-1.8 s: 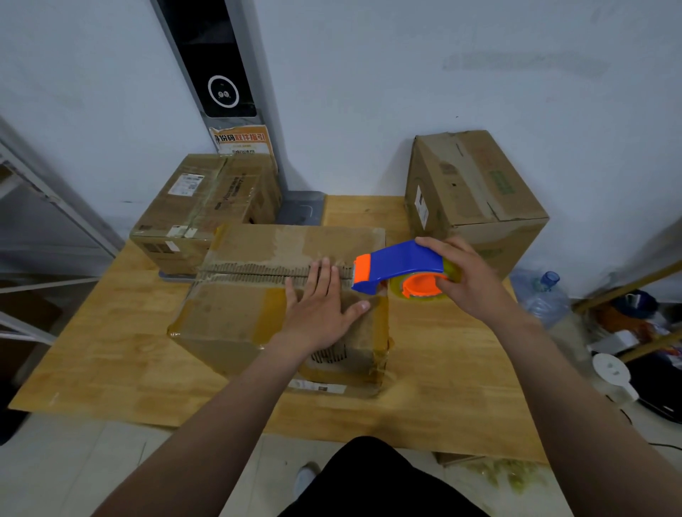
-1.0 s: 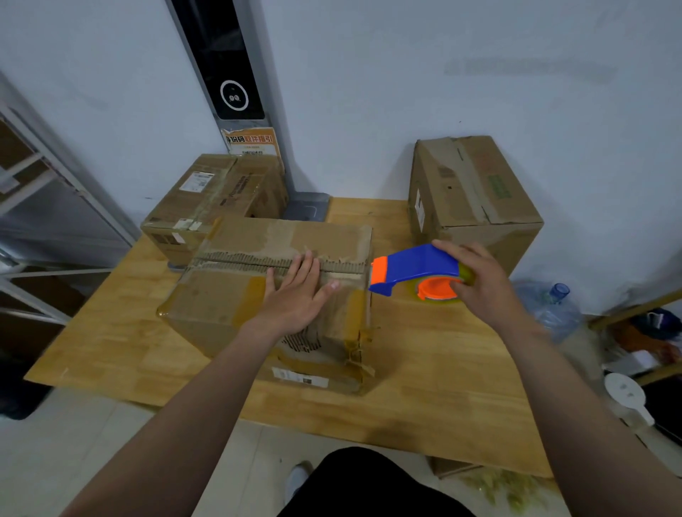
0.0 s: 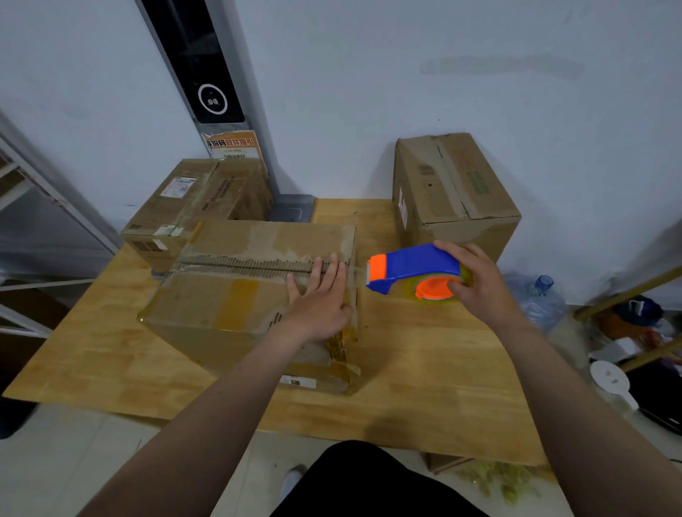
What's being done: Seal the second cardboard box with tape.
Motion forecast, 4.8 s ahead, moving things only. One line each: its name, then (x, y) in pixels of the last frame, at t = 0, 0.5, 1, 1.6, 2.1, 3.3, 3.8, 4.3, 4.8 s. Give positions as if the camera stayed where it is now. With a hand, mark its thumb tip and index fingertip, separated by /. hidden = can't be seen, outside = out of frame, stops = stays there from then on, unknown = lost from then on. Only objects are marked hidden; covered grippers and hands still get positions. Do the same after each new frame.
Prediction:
brown cardboard box with yellow tape patches: (256, 294) (256, 294) (256, 294) (256, 294) (262, 292) (275, 297) (255, 323) (269, 340) (316, 315)
blue and orange tape dispenser: (419, 273) (412, 283) (427, 347) (422, 356) (413, 359) stops
left hand: (349, 302)/(342, 260) (344, 303)/(373, 269) (343, 306)/(364, 255) (357, 303)/(347, 250) (278, 277)/(284, 255) (220, 265)/(196, 244) (296, 353)/(275, 313) (289, 438)/(289, 359) (249, 381)/(286, 338)
right hand: (452, 287)/(435, 239) (436, 288)/(416, 245) (446, 346)/(436, 315) (425, 347)/(429, 321) (338, 264)/(344, 248) (288, 281)/(328, 244) (300, 299)/(329, 329) (314, 336)/(315, 327) (320, 355)/(344, 330)

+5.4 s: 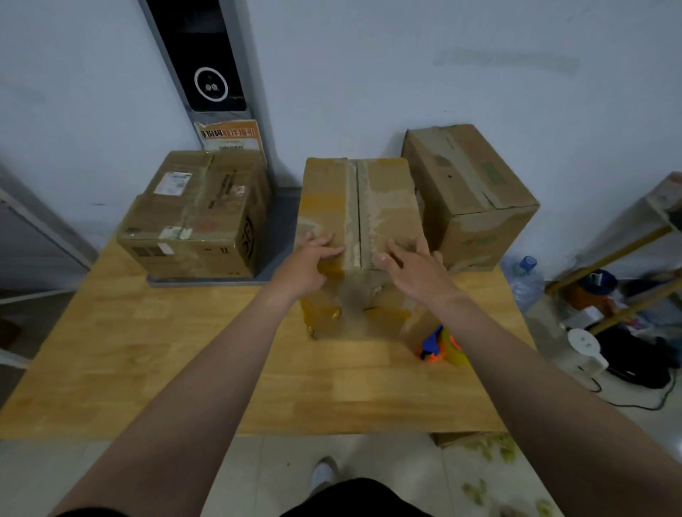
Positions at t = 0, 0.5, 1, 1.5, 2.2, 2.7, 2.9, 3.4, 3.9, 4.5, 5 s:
brown cardboard box with yellow tape patches: (358, 243) (356, 225) stops
blue and orange tape dispenser: (443, 345) (443, 345) (454, 338) (470, 310) (464, 187) (439, 181) (429, 184) (390, 205) (377, 214) (377, 210) (373, 186)
left hand: (319, 279)/(344, 246) (428, 274)/(430, 244) (456, 260)/(437, 251) (448, 248)/(443, 251) (406, 170)/(417, 188) (385, 183)/(394, 192) (373, 188)/(381, 197) (337, 211)/(340, 215) (320, 216)/(330, 220) (319, 219)/(328, 224) (323, 197)/(328, 201)
right hand: (383, 252)/(390, 243) (457, 311)/(462, 294) (467, 339)/(464, 315) (490, 323)/(491, 286) (477, 208)/(482, 154) (453, 204)/(451, 160) (445, 208)/(446, 165) (414, 226)/(415, 192) (402, 229)/(390, 181) (400, 220)/(396, 179) (394, 191)/(391, 158)

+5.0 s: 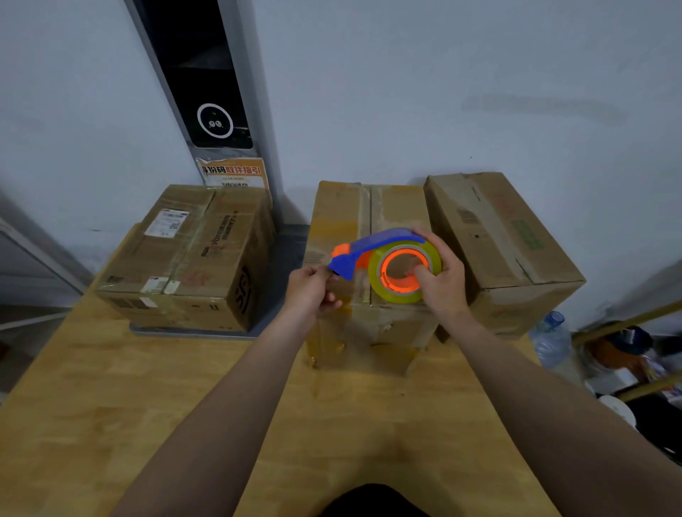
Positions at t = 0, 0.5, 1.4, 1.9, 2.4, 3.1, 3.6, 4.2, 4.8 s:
blue and orange tape dispenser: (391, 264) (388, 247) (450, 274) (437, 278) (431, 275) (426, 269) stops
left hand: (330, 267)/(335, 272) (327, 252)/(333, 255) (278, 260)/(281, 270) (278, 273)/(281, 282) (278, 274)/(281, 282) (297, 272)/(291, 264) (372, 273)/(314, 246) (322, 278)/(284, 256) (351, 264)/(314, 228)
right hand: (415, 269)/(415, 231) (406, 252)/(417, 205) (477, 281)/(465, 239) (459, 286)/(453, 245) (450, 281)/(447, 242) (446, 273)/(446, 238) stops

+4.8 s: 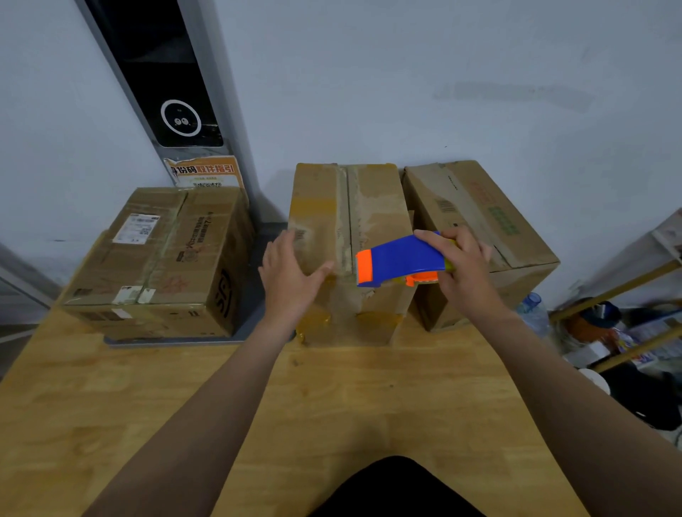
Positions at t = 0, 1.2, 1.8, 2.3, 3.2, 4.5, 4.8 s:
blue and orange tape dispenser: (406, 261) (441, 261) (438, 257) (434, 257) (487, 252) (474, 308) (459, 366)
left hand: (332, 261)/(292, 226) (351, 270)/(316, 221) (375, 265)/(349, 217) (388, 270)/(357, 217) (380, 267)/(346, 217) stops
right hand: (430, 260)/(421, 229) (469, 269)/(462, 228) (464, 265)/(461, 227) (462, 266)/(458, 226) (516, 257)/(513, 221) (498, 302)/(484, 272) (474, 366)/(466, 338)

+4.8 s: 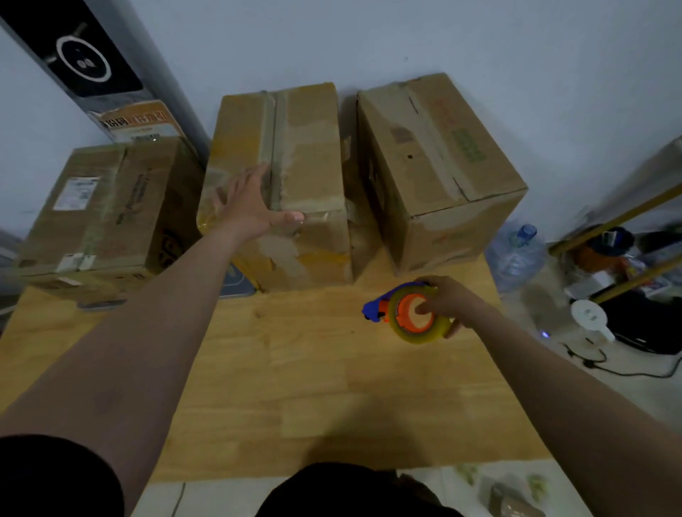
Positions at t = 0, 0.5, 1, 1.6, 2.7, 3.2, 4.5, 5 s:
brown cardboard box with yellow tape patches: (277, 187) (277, 187) (277, 187) (277, 187) (271, 174) (270, 168) (286, 152) (266, 234)
blue and orange tape dispenser: (409, 311) (391, 335) (393, 326) stops
left hand: (305, 216)/(265, 164) (304, 215)/(262, 162) (261, 215)/(250, 180) (247, 243)/(245, 203) (226, 205)/(187, 199) (262, 201)/(250, 161) (223, 163)/(230, 164) (214, 237)/(181, 218)
right hand: (417, 312)/(416, 282) (388, 329)/(395, 302) (359, 257)/(365, 216) (265, 233)/(271, 197) (314, 181)/(350, 170) (262, 203)/(268, 167) (329, 150)/(337, 148) (293, 231)/(317, 203)

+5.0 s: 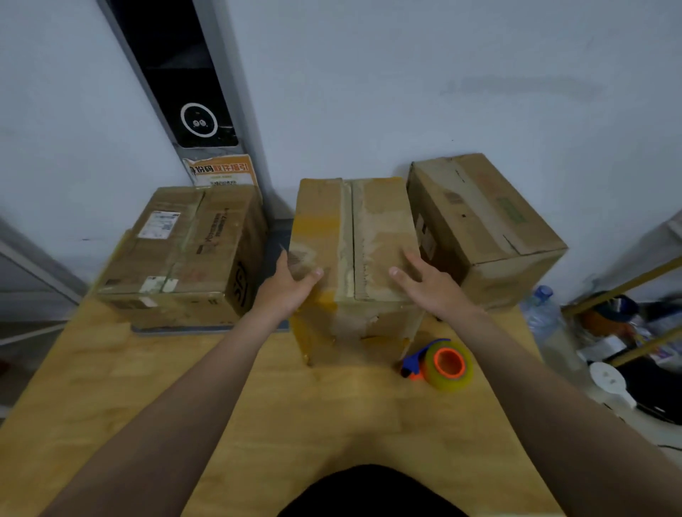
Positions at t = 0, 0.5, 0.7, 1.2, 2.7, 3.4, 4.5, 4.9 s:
brown cardboard box with yellow tape patches: (354, 269) (359, 363) (359, 414) (351, 458) (244, 473) (287, 476) (342, 468) (342, 473)
left hand: (320, 266)/(284, 249) (316, 380)/(263, 347) (354, 443)/(264, 399) (401, 504)/(349, 431) outside/(319, 460) outside/(311, 505) (259, 514)/outside outside
right hand: (393, 265)/(406, 245) (419, 381)/(414, 342) (435, 450)/(420, 403) (451, 498)/(428, 464) outside/(363, 486) (366, 482)/(392, 393) (395, 495)/(429, 416) (398, 494)/(434, 420)

